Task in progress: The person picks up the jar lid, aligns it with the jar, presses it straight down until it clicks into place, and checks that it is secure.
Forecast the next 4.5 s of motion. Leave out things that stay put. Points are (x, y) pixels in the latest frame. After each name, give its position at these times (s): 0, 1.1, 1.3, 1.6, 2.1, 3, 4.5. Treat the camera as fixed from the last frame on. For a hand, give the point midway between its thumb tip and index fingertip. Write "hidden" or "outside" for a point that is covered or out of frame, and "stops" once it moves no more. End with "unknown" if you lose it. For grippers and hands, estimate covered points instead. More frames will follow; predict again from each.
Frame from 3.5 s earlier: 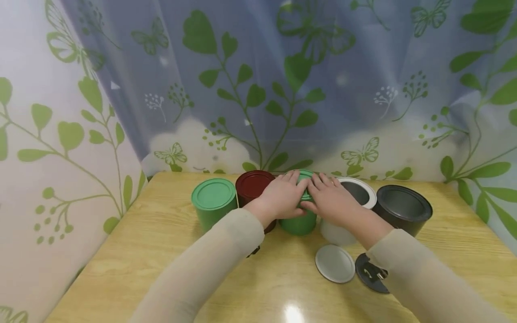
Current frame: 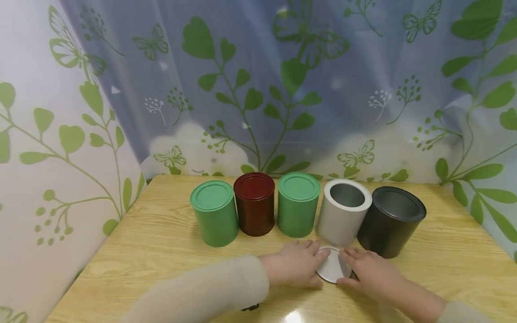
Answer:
white round lid: (333, 265) (324, 262) (324, 259) (324, 251) (331, 230) (342, 196) (346, 193)
left hand: (324, 261) (322, 261) (320, 258) (318, 251) (324, 233) (336, 201) (344, 194)
right hand: (334, 263) (323, 262) (321, 261) (322, 254) (330, 237) (341, 205) (344, 194)

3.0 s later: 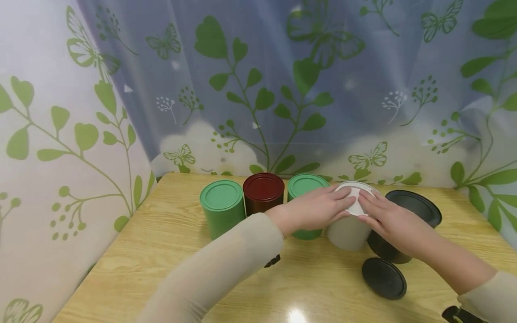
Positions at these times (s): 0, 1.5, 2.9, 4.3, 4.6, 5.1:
left hand: (348, 204) (355, 197) (360, 199) (356, 206) (351, 208) (349, 208)
right hand: (353, 207) (355, 197) (354, 197) (356, 197) (357, 204) (360, 207)

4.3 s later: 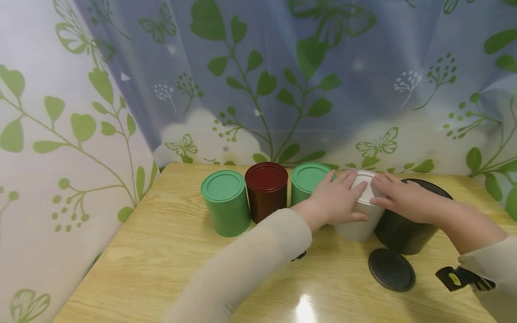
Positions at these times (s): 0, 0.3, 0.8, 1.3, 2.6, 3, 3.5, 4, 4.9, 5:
left hand: (364, 198) (358, 199) (356, 199) (356, 197) (354, 200) (352, 198) (364, 198) (365, 197) (361, 197) (360, 197)
right hand: (363, 188) (365, 195) (367, 198) (367, 197) (362, 201) (361, 200) (361, 199) (364, 198) stops

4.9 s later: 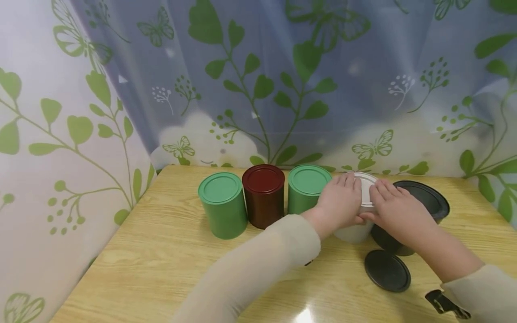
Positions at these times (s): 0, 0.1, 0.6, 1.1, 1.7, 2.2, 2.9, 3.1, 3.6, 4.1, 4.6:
black round lid: (387, 271) (387, 271) (387, 271) (387, 271) (387, 271) (387, 271) (385, 271) (383, 277) (380, 275) (384, 267) (398, 245)
left hand: (357, 198) (356, 199) (356, 199) (356, 200) (360, 232) (366, 264) (373, 283) (370, 286) (372, 277) (372, 268) (386, 248)
right hand: (361, 201) (361, 201) (362, 201) (361, 200) (375, 226) (382, 264) (381, 277) (382, 276) (377, 275) (377, 267) (394, 249)

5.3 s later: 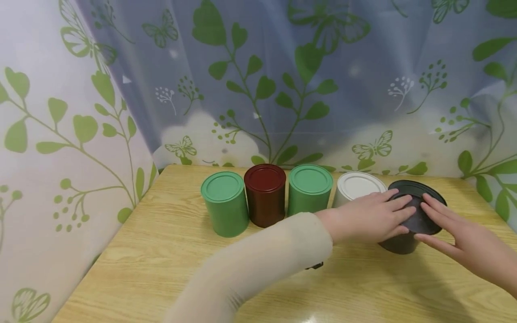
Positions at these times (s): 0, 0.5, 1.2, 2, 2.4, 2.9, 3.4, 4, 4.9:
black round lid: (416, 214) (416, 204) (414, 199) stops
left hand: (404, 219) (406, 212) (408, 210) (405, 208) (407, 212) (408, 210) (404, 211) (407, 213) (407, 224)
right hand: (411, 217) (409, 209) (412, 199) (411, 198) (411, 198) (413, 201) (409, 200) (411, 208) (409, 205)

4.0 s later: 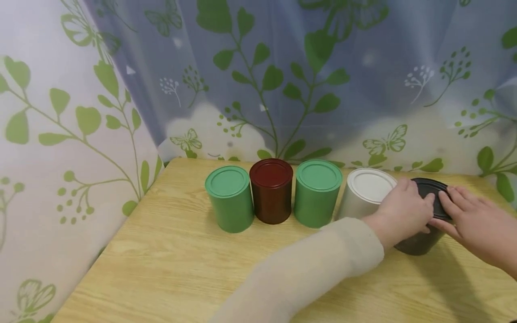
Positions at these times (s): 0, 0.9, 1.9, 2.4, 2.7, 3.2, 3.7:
left hand: (422, 213) (422, 225) (420, 211) (429, 213) (428, 213) (426, 211) (418, 207)

